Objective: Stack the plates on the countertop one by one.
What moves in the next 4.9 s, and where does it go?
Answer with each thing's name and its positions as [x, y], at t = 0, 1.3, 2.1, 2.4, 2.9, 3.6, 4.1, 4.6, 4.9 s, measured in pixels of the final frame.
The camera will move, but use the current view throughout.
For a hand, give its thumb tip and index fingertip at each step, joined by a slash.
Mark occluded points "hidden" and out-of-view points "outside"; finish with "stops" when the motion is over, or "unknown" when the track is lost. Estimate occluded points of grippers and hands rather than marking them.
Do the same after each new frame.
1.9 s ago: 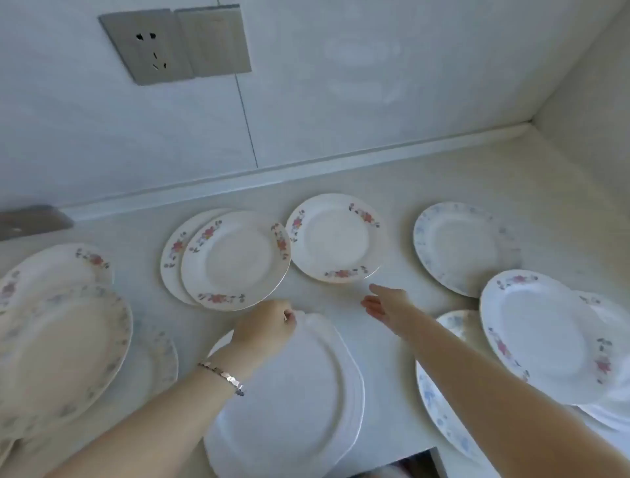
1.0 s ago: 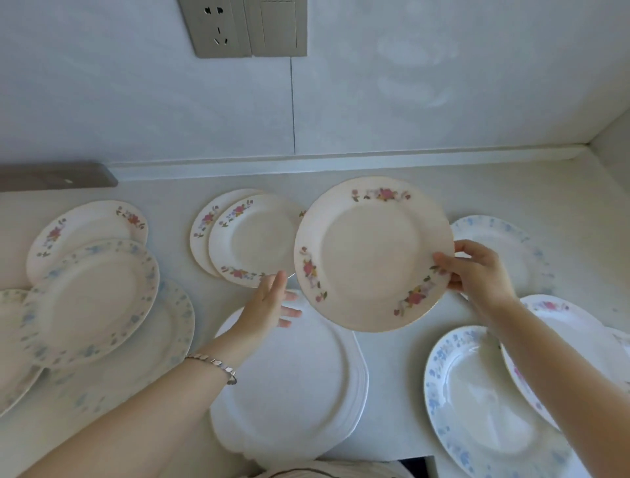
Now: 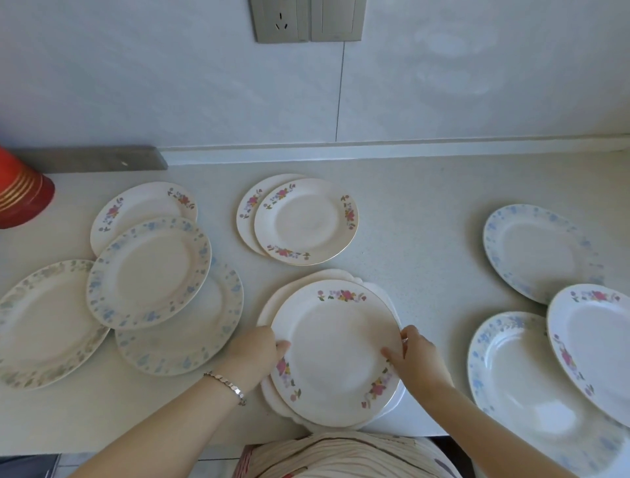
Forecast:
white plate with pink flowers: [306, 221] [335, 268] [334, 348] [328, 341] [295, 329] [295, 329] hidden hidden hidden
white plate with pink flowers: [281, 213] [281, 213] [281, 213] [281, 213] [285, 213] [321, 295] [332, 344] [330, 348] [329, 349]
left hand: [286, 339]/[269, 355] [268, 268]/[267, 269] [282, 336]/[267, 336] [271, 338]/[270, 338] [270, 338]/[270, 323] [271, 287]/[267, 297] [276, 331]/[265, 331] [267, 336]/[261, 319] [263, 330]/[265, 315]
right hand: [383, 344]/[396, 341] [389, 287]/[387, 286] [380, 335]/[390, 310] [377, 336]/[387, 310] [321, 237]/[321, 242] [391, 302]/[379, 287] [391, 336]/[389, 321] [377, 335]/[388, 307] [380, 330]/[385, 306]

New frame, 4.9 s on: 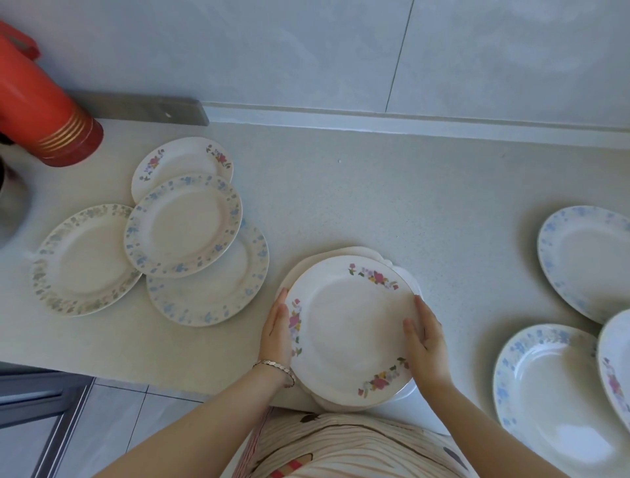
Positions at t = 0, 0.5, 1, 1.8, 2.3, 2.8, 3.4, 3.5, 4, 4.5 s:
white plate with pink flowers: [351, 330] [355, 304] [262, 275] [262, 275] hidden hidden hidden hidden hidden hidden
white plate with blue floral rim: [183, 226] [183, 226] [183, 226] [298, 281] [358, 309] [358, 308] [351, 309] [351, 309] hidden hidden
white plate with blue floral rim: [209, 274] [209, 274] [209, 274] [209, 274] [209, 274] [207, 265] [240, 257] [277, 254] [372, 316] [358, 310]
left hand: [284, 299]/[288, 284] [305, 274]/[298, 262] [168, 246]/[173, 243] [236, 248]/[231, 259] [299, 273]/[290, 272] [226, 292]/[227, 304] [225, 303]/[219, 297] [244, 302]/[241, 289] [313, 327]/[316, 315] [301, 283]/[290, 286]
right hand: [404, 319]/[414, 296] [411, 294]/[416, 275] [231, 235]/[238, 240] [361, 272]/[359, 256] [419, 312]/[425, 295] [416, 305]/[428, 300] [392, 281]/[395, 265] [393, 259]/[395, 247] [425, 316]/[444, 305] [409, 310]/[431, 297]

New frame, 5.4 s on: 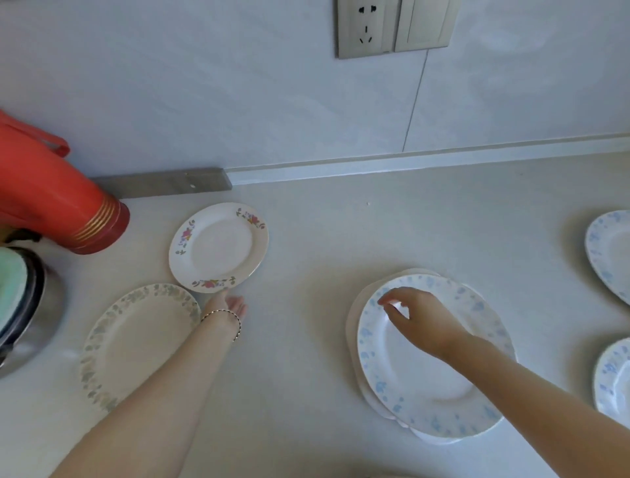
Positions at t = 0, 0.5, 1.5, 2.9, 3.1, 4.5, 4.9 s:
white plate with pink flowers: [219, 247] [225, 244] [438, 356] [436, 356] [436, 356] hidden hidden
white plate with gray-green floral rim: [140, 347] [140, 347] [140, 347] hidden [150, 340] [437, 353] [435, 351]
left hand: [231, 289]/[234, 292] [229, 274]/[223, 269] [374, 359]/[369, 364] unknown
right hand: [387, 302]/[376, 301] [365, 297]/[353, 300] [499, 351]/[512, 335] [359, 322]/[351, 315] [371, 322]/[360, 319] [491, 345]/[516, 323] [486, 333]/[499, 324]

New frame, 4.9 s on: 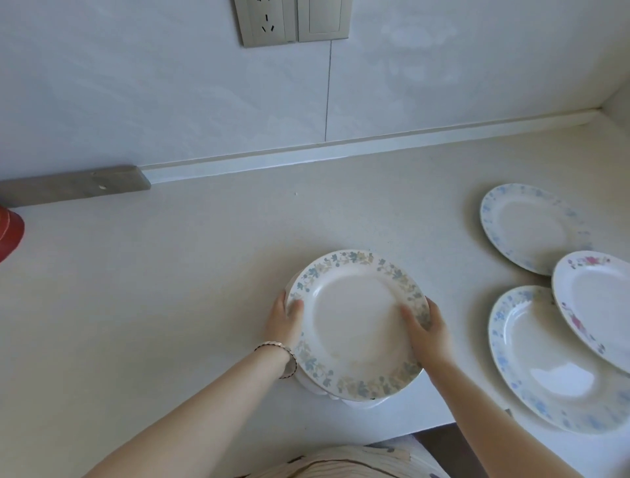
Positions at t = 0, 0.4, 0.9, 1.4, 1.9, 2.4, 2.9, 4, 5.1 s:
white plate with pink flowers: [600, 307] [600, 307] outside outside [440, 311] [393, 326] [392, 335] [392, 335] hidden
white plate with blue floral rim: [559, 359] [559, 359] [559, 359] [559, 359] [559, 359] [559, 359] [569, 360] [514, 286] [363, 323]
left hand: [299, 299]/[302, 290] [333, 284]/[336, 254] [485, 282]/[499, 288] [522, 257]/[532, 276] [323, 299]/[305, 321] [304, 314]/[286, 333] [334, 303]/[312, 266] [451, 270]/[465, 268] [299, 291]/[283, 323]
right hand: [402, 302]/[415, 292] [454, 304]/[446, 310] [627, 352]/[608, 353] [613, 346]/[614, 327] [435, 335]/[432, 297] [412, 342]/[421, 298] [492, 355]/[513, 335] [535, 341]/[517, 316] [417, 298]/[422, 285]

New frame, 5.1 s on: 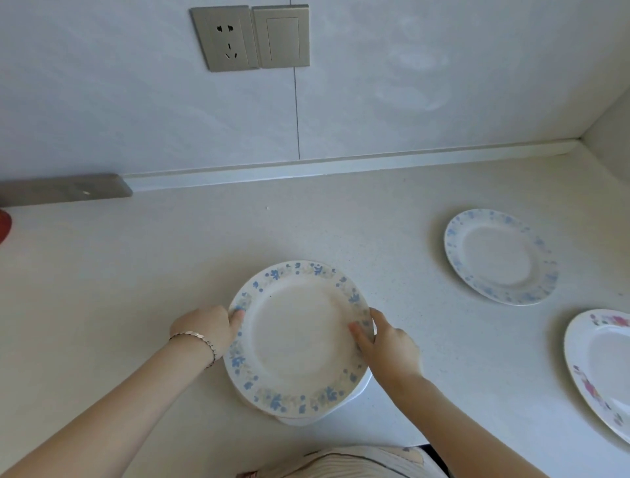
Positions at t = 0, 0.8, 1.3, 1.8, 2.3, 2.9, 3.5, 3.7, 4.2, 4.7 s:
white plate with blue floral rim: [501, 256] [500, 253] [402, 244] [299, 339] [297, 334] [299, 335] [295, 336] [301, 331] stops
white plate with pink flowers: [605, 370] [605, 370] [605, 370] [605, 370] [605, 370] [605, 370] [605, 370] [605, 370] outside [628, 380]
left hand: [240, 302]/[222, 333] [304, 271]/[302, 266] [295, 216]/[311, 231] [252, 301]/[226, 314] [248, 302]/[229, 302] [225, 293]/[235, 297] [226, 305]/[244, 305] [260, 293]/[260, 276] [468, 339]/[474, 338] [442, 334]/[461, 346]
right hand: [354, 317]/[366, 304] [475, 281]/[474, 279] [438, 302]/[428, 298] [363, 316]/[357, 298] [357, 312]/[363, 285] [358, 302]/[360, 289] [361, 301]/[350, 287] [388, 319]/[376, 312] [622, 411]/[600, 406] outside

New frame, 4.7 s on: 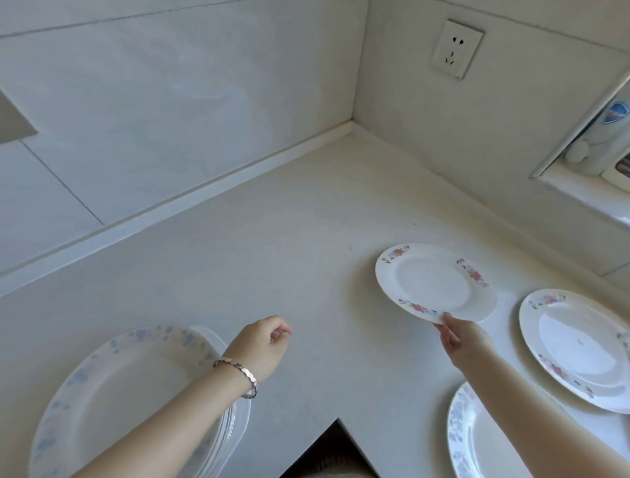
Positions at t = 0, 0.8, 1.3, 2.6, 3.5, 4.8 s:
white plate with pink flowers: [436, 284] [133, 424] [121, 430] [148, 390] hidden hidden
white plate with gray-green floral rim: [502, 439] [502, 439] [502, 439] [502, 439] [547, 450] [109, 425]
white plate with pink flowers: [581, 349] [581, 349] [581, 349] [581, 349] [623, 355] [214, 295]
left hand: [281, 335]/[292, 338] [55, 423]/[37, 472] [38, 423]/[28, 465] [376, 404]/[381, 416] [468, 381]/[462, 397] [30, 412]/[38, 426]
right hand: [440, 315]/[445, 312] [213, 410]/[218, 356] [191, 395]/[214, 343] [455, 440]/[443, 437] [618, 386]/[598, 391] [250, 320]/[266, 304]

